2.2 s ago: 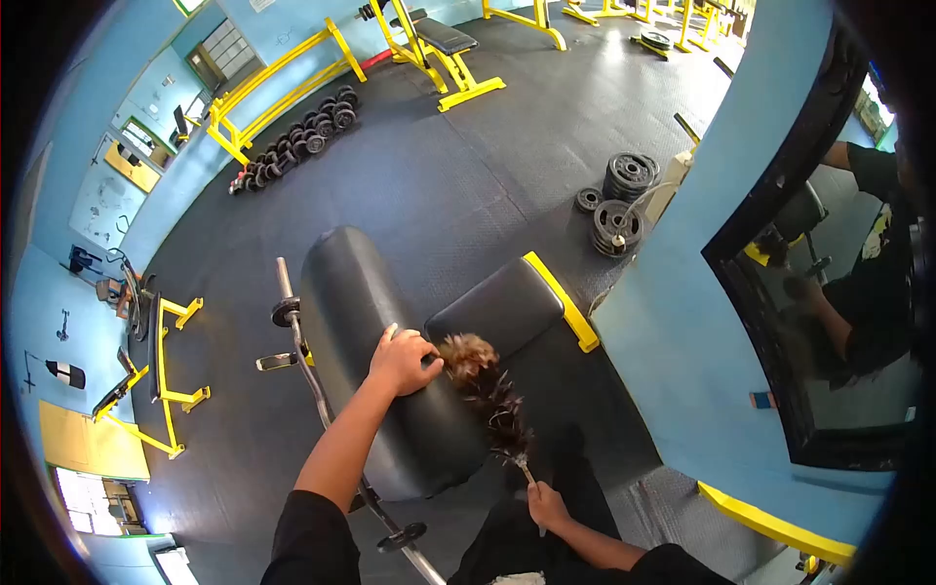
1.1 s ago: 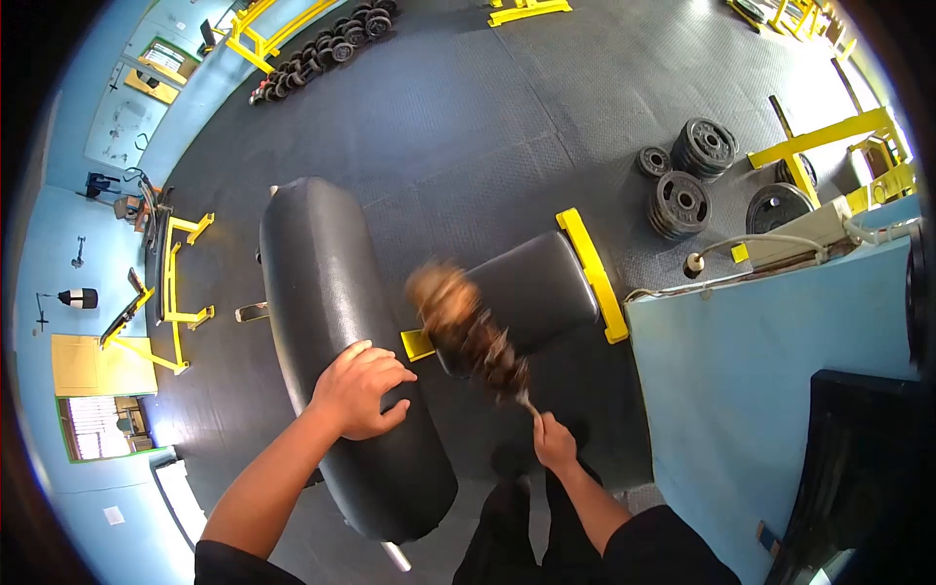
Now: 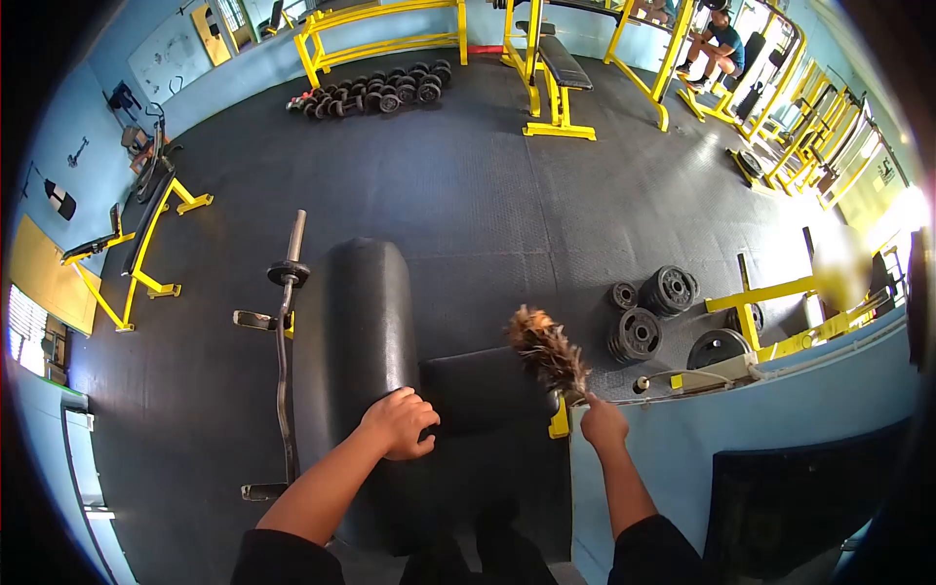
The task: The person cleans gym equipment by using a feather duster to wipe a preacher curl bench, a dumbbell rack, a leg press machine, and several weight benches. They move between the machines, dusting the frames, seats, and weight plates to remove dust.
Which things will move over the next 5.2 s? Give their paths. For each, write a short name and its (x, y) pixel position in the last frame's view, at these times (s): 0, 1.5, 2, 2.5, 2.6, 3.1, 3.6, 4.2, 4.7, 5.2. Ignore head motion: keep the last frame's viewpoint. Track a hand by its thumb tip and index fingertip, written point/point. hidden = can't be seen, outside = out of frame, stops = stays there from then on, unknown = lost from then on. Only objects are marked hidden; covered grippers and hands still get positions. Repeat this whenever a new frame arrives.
brown feather duster: (554, 358) outside outside outside outside hidden hidden (180, 315) (181, 228) (204, 199)
left hand: (432, 440)/(432, 425) outside unknown
right hand: (591, 409)/(590, 401) outside unknown

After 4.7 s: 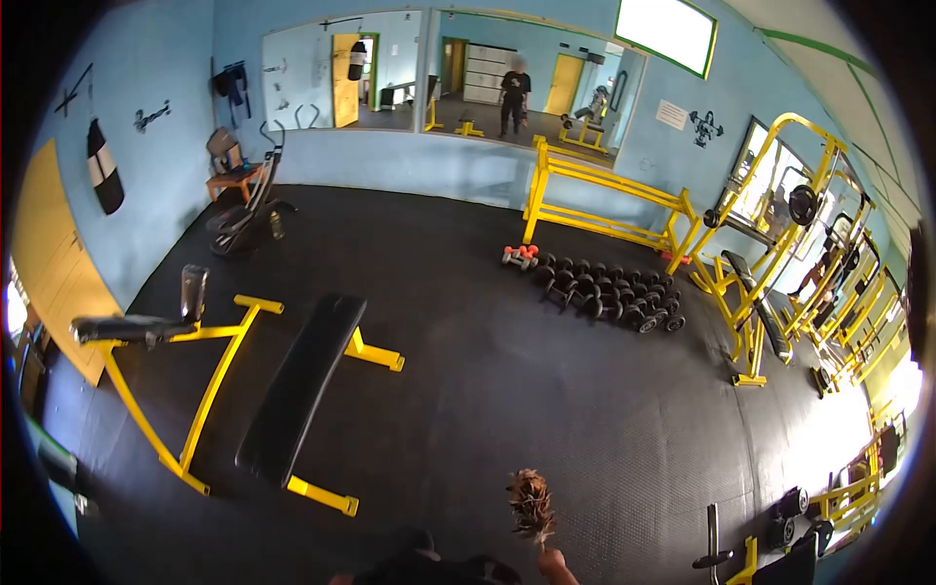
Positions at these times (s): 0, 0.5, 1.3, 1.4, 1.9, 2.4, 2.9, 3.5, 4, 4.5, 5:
brown feather duster: (532, 509) (536, 447) (513, 276) (516, 275) (512, 229) (520, 161) (540, 139) (538, 141) (535, 151) (534, 168) (532, 169)
left hand: (359, 567)/(356, 567) (392, 369)/(387, 370) (403, 270)/(401, 275) (410, 238)/(407, 240) (439, 206)/(435, 207) (440, 185)/(436, 189) (488, 151)/(487, 152) (540, 135)/(541, 136) (549, 144)/(552, 145) stops
right hand: (539, 554)/(538, 556) (529, 475)/(530, 483) (518, 293)/(517, 300) (516, 292)/(513, 297) (510, 235)/(510, 241) (515, 170)/(516, 173) (524, 146)/(530, 145) (517, 144)/(524, 144) (510, 148)/(516, 151) (507, 157)/(512, 161) (506, 158)/(511, 160)

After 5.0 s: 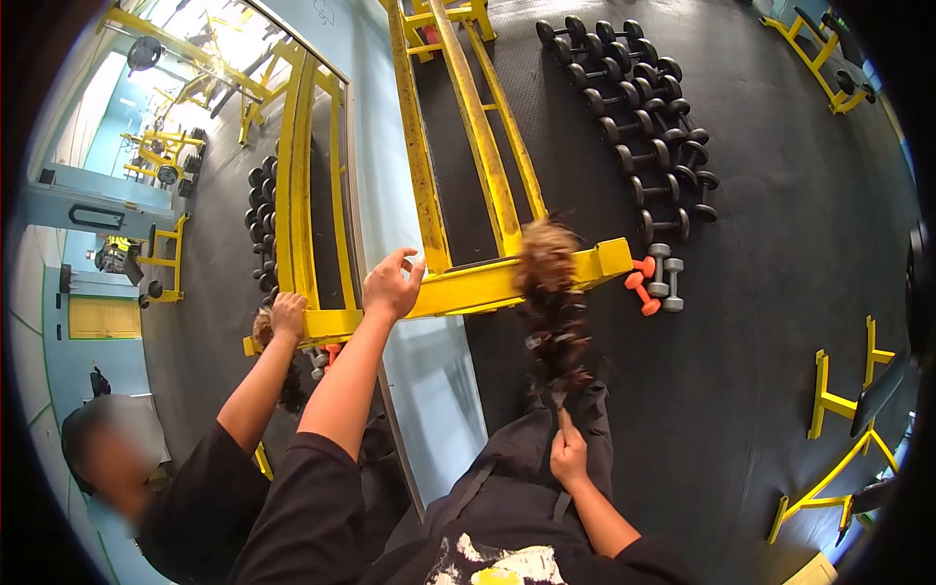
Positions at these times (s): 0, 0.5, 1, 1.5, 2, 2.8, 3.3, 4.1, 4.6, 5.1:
brown feather duster: (553, 317) (595, 317) (636, 309) (638, 271) (627, 281) (609, 317) (534, 326) (492, 322) (509, 323) (482, 326)
left hand: (420, 263)/(412, 256) (419, 269)/(412, 258) (536, 300)/(538, 271) (651, 237)/(646, 217) (642, 244)/(640, 239) (642, 241)/(640, 229) (545, 279)/(545, 257) (429, 291)/(427, 284) (421, 283)/(421, 278) (420, 284)/(423, 277)
right hand: (560, 434)/(564, 408) (591, 436)/(598, 410) (642, 437)/(654, 409) (648, 376)/(649, 358) (633, 340)/(633, 333) (651, 353)/(645, 347) (598, 325)/(580, 314) (544, 332)/(535, 326) (537, 334)/(537, 331) (578, 333)/(558, 325)

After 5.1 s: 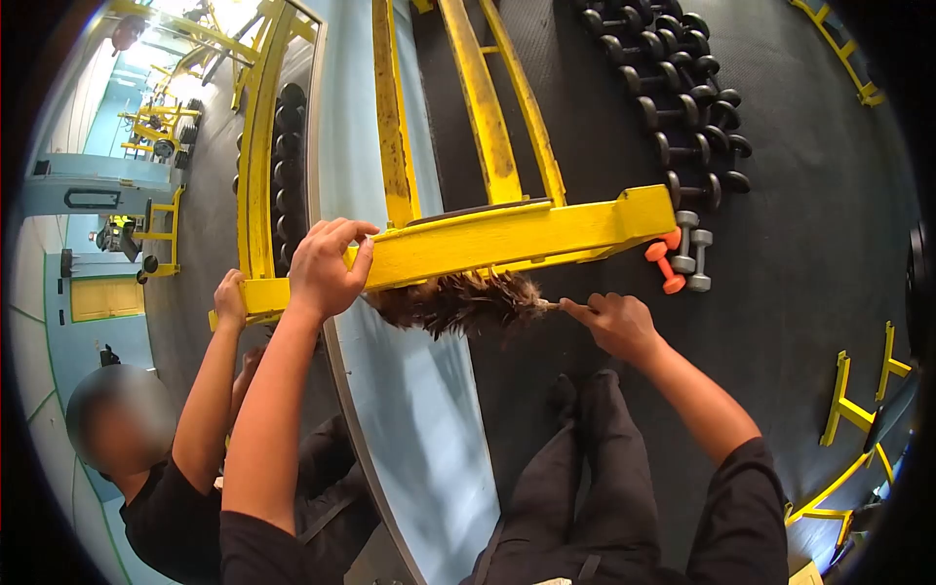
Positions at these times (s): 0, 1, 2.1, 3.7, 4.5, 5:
brown feather duster: (462, 303) (635, 266) (573, 283) (424, 73) (559, 100) outside
left hand: (364, 244)/(370, 235) (524, 255)/(519, 224) (577, 217)/(562, 217) (555, 189)/(542, 194) (507, 134)/(485, 121) (463, 46)/(450, 61)
right hand: (593, 317)/(566, 305) (740, 270)/(722, 251) (642, 289)/(625, 278) (588, 14)/(549, 6) (661, 49)/(648, 44) outside

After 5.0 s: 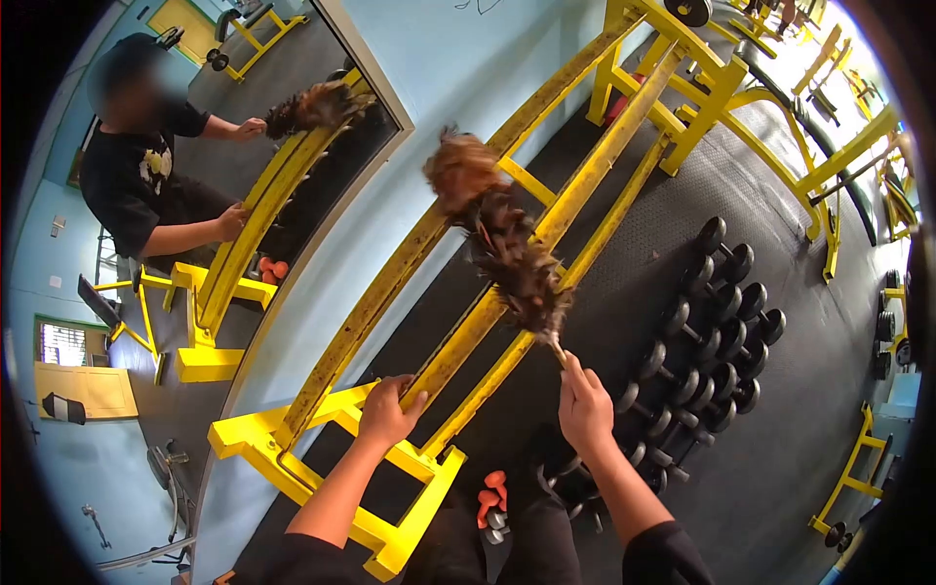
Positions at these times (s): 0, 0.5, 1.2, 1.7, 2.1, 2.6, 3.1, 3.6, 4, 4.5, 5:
brown feather duster: (505, 244) (511, 245) (598, 256) (521, 342) (566, 354) (558, 311) (684, 156) (654, 94) (612, 210) (690, 148) (703, 86)
left hand: (424, 394)/(411, 379) (423, 391)/(408, 379) (426, 390)/(411, 381) (427, 389)/(415, 382) (422, 391)/(408, 380) (424, 394)/(414, 386) (500, 328)/(497, 290) (626, 179)/(631, 150) (670, 103)/(667, 74) (667, 83)/(657, 59) (674, 76)/(662, 55)
right hand: (562, 390)/(561, 366) (594, 351)/(597, 332) (594, 368)/(598, 358) (555, 416)/(557, 414) (599, 422)/(601, 422) (613, 367)/(616, 367) (675, 240)/(671, 243) (705, 184)/(703, 184) (658, 257)/(658, 260) (712, 199)/(710, 203) (759, 150)/(756, 153)

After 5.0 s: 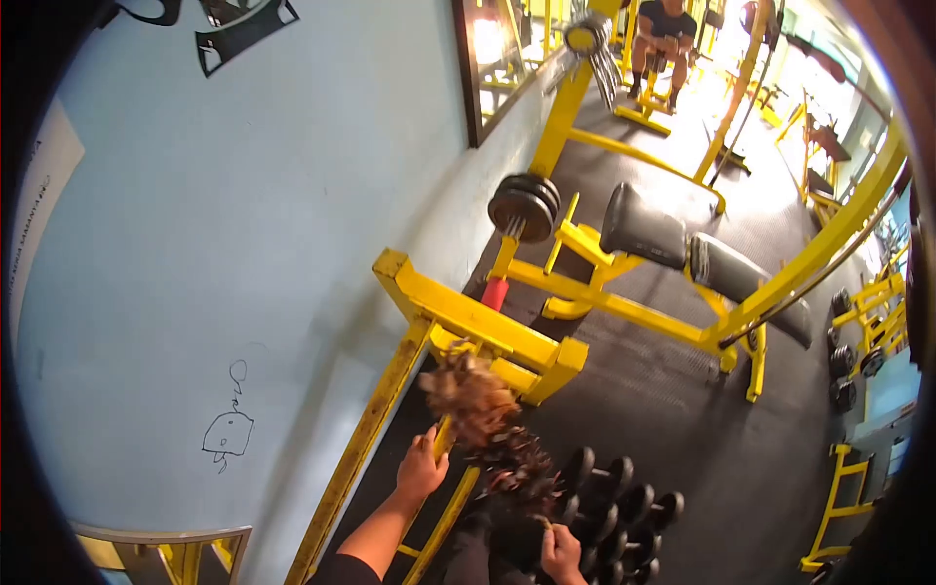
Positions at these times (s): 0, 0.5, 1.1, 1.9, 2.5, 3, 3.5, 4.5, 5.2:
brown feather duster: (497, 436) (419, 273) (470, 330) (529, 374) (597, 397) (600, 323) (519, 264) (477, 307) (493, 316)
left hand: (446, 457)/(433, 426) (446, 457)/(431, 434) (446, 455)/(431, 430) (450, 453)/(433, 422) (500, 385)/(483, 350) (489, 347)/(463, 334) (484, 325)/(454, 328) (524, 318)/(509, 301) (530, 318)/(522, 316)
right hand: (547, 531)/(547, 527) (501, 371)/(503, 361) (506, 428)/(505, 427) (553, 475)/(554, 478) (617, 502)/(613, 504) (647, 423)/(643, 423) (609, 320)/(592, 305) (523, 344)/(508, 335) (531, 351)/(516, 342)

